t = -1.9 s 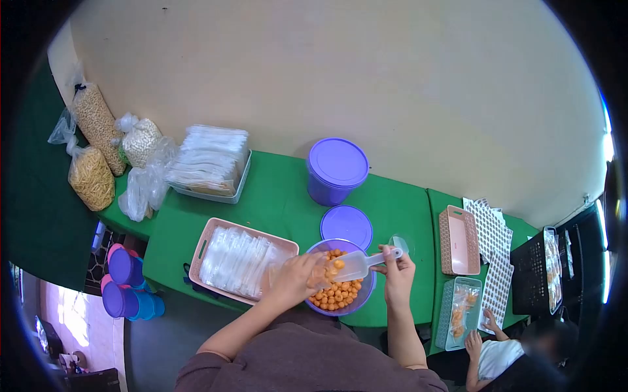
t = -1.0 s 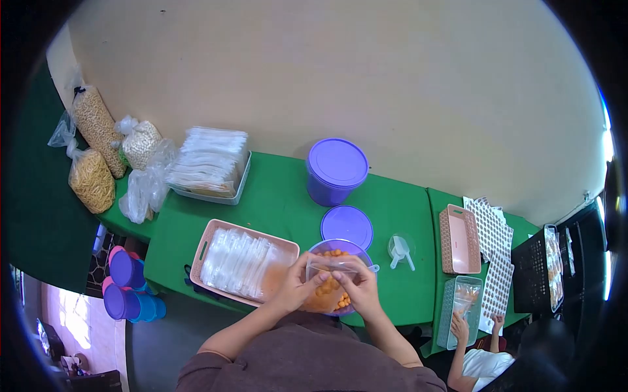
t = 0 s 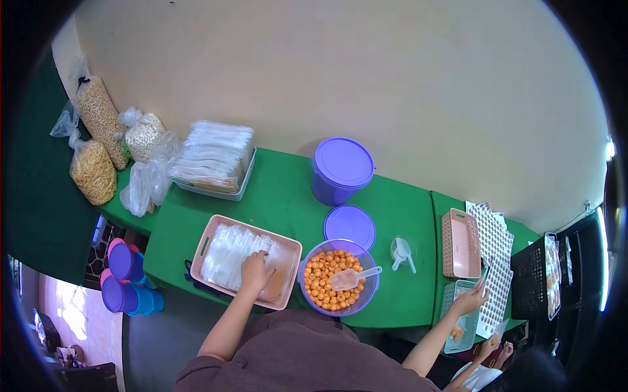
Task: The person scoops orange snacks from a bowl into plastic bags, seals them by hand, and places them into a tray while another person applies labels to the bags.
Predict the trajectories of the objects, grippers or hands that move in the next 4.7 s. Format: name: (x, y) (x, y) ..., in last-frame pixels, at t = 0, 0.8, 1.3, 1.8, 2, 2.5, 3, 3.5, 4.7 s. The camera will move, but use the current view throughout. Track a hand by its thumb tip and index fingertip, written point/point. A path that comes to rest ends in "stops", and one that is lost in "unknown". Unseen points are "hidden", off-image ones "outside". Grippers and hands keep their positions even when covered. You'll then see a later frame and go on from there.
clear plastic scoop: (350, 278) (350, 278) (350, 278) (350, 278) (350, 278) (350, 278) (350, 278) (350, 278) (327, 279)
clear zip bag: (273, 274) (330, 277) (316, 273) (305, 279) (304, 277) (307, 283) (298, 283) (280, 272) (277, 269)
left hand: (271, 267)/(266, 255) (327, 286)/(327, 272) (325, 284)/(319, 279) (323, 297)/(326, 295) (323, 299)/(332, 295) (330, 296)/(334, 277) (313, 278)/(303, 261) (285, 265)/(271, 246) (299, 272)/(288, 250)
right hand: (479, 286)/(485, 281) (352, 284)/(348, 273) (355, 281)/(353, 283) (340, 290)/(343, 286) (339, 299)/(342, 290) (340, 290)/(341, 288) (309, 305)/(328, 259) (327, 284)/(324, 283) (339, 287)/(336, 282)

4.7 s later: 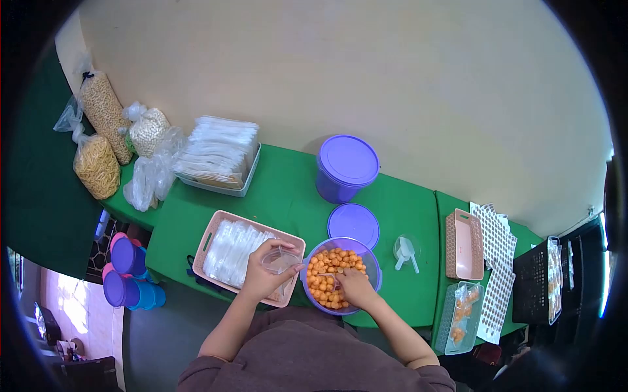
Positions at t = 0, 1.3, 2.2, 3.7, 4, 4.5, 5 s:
clear plastic scoop: (330, 277) (363, 271) (385, 262) (355, 275) stops
clear zip bag: (280, 266) (313, 274) (296, 269) (340, 304) (342, 292) (365, 292) (465, 307)
left hand: (302, 269)/(291, 248) (346, 285)/(346, 254) (333, 270)/(343, 250) (336, 277)/(342, 271) (342, 280)/(344, 274) (317, 260)/(323, 255) (268, 259)/(264, 254)
right hand: (341, 286)/(339, 280) (382, 266)/(382, 257) (417, 253)/(409, 254) (371, 282)/(360, 279) (358, 285)/(355, 278) (399, 276)/(393, 271) (449, 298)/(465, 294)

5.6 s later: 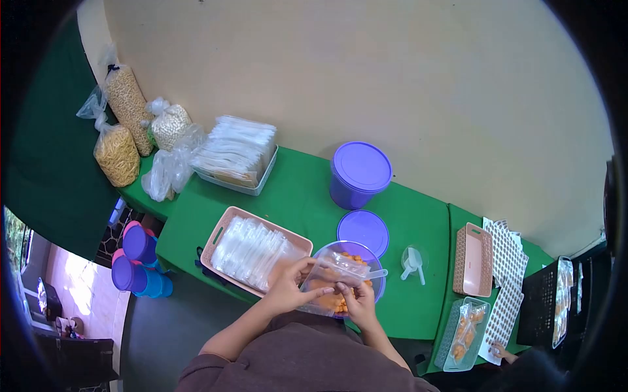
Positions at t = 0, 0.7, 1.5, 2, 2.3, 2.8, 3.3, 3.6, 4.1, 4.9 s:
clear plastic scoop: (360, 276) (360, 276) (360, 276) (360, 276) (360, 276) (360, 276) (360, 276) (354, 281) (336, 264) (356, 276)
clear zip bag: (332, 281) (322, 280) (323, 279) (311, 282) (312, 281) (302, 284) (307, 284) (269, 268) (283, 268) (293, 277)
left hand: (328, 287)/(327, 267) (330, 296)/(337, 287) (344, 301)/(345, 279) (343, 293)/(333, 267) (334, 289)/(318, 267) (299, 279)/(280, 256) (315, 302)/(302, 265) (291, 274)/(266, 244) (302, 276)/(284, 246) (328, 291)/(334, 262)
right hand: (339, 286)/(337, 278) (352, 289)/(360, 273) (351, 287)/(363, 275) (331, 301)/(332, 294) (350, 288)/(348, 275) (329, 300)/(319, 310) (340, 283)/(336, 280) (368, 280)/(371, 272) (346, 264)/(345, 260) (375, 276)/(376, 280)

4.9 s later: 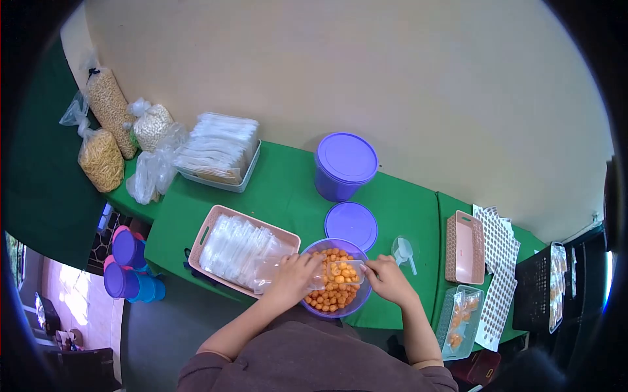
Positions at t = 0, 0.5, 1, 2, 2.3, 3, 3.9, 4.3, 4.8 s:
clear plastic scoop: (345, 271) (361, 270) (367, 262) (391, 259) (391, 255) (392, 254) (348, 277) stops
clear zip bag: (283, 274) (307, 278) (314, 276) (336, 272) (341, 269) (316, 266) (324, 268) (335, 285) (338, 275)
left hand: (318, 287)/(322, 257) (343, 289)/(341, 256) (345, 288)/(345, 251) (362, 283)/(363, 245) (364, 280)/(365, 242) (322, 259)/(339, 234) (323, 249)/(324, 241) (337, 267)/(340, 264) (328, 266)/(329, 261)
right hand: (365, 270)/(367, 274) (382, 259)/(386, 240) (397, 250)/(393, 243) (432, 251)/(427, 245) (431, 245)/(425, 240) (430, 248)/(423, 245) (378, 260)/(389, 248) (348, 271)/(346, 268) (359, 272)/(355, 263)

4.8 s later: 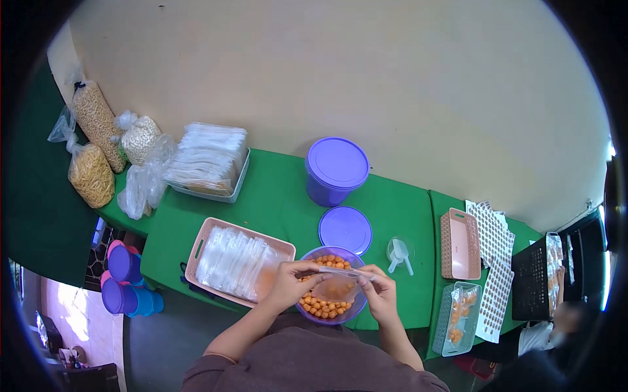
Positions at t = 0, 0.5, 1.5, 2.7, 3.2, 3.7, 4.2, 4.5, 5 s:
clear zip bag: (336, 285) (332, 284) (464, 303) hidden hidden hidden hidden hidden hidden
clear zip bag: hidden hidden (267, 277) (312, 323) (325, 367) (299, 382) (263, 389) outside (277, 323)
left hand: (325, 277)/(326, 272) (329, 282)/(329, 277) (263, 269)/(260, 258) (299, 353)/(292, 345) outside outside outside outside (288, 371)/(279, 348)
right hand: (356, 281)/(352, 273) (339, 283)/(341, 279) (470, 305)/(477, 302) (352, 349)/(355, 332) outside outside outside outside (303, 358)/(297, 342)

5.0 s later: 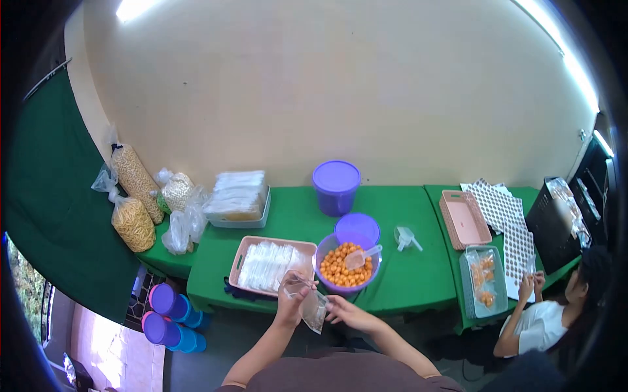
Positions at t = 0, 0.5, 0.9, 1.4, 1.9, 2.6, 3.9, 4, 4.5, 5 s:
clear plastic scoop: (359, 258) (359, 258) (353, 256) (351, 275) (358, 242) (359, 222) (347, 268) (348, 261) (369, 216) (355, 247)
clear zip bag: (308, 302) (311, 270) (289, 268) (292, 277) (298, 279) (326, 264) (304, 274) (303, 274) (332, 266) (318, 262)
left hand: (308, 290)/(302, 279) (298, 236)/(295, 235) (313, 247)/(297, 239) (314, 252)/(299, 243) (332, 259)/(322, 239) (357, 250)/(343, 227) (301, 235)/(294, 222) (301, 235)/(293, 222) (357, 249)/(342, 225) (307, 234)/(309, 227)
right hand: (326, 305)/(322, 300) (343, 272)/(340, 279) (362, 252)/(363, 247) (352, 269)/(354, 269) (368, 231)/(369, 234) (371, 213)/(363, 202) (351, 246)/(349, 250) (358, 236)/(354, 241) (384, 198)/(381, 195) (359, 235)/(358, 233)

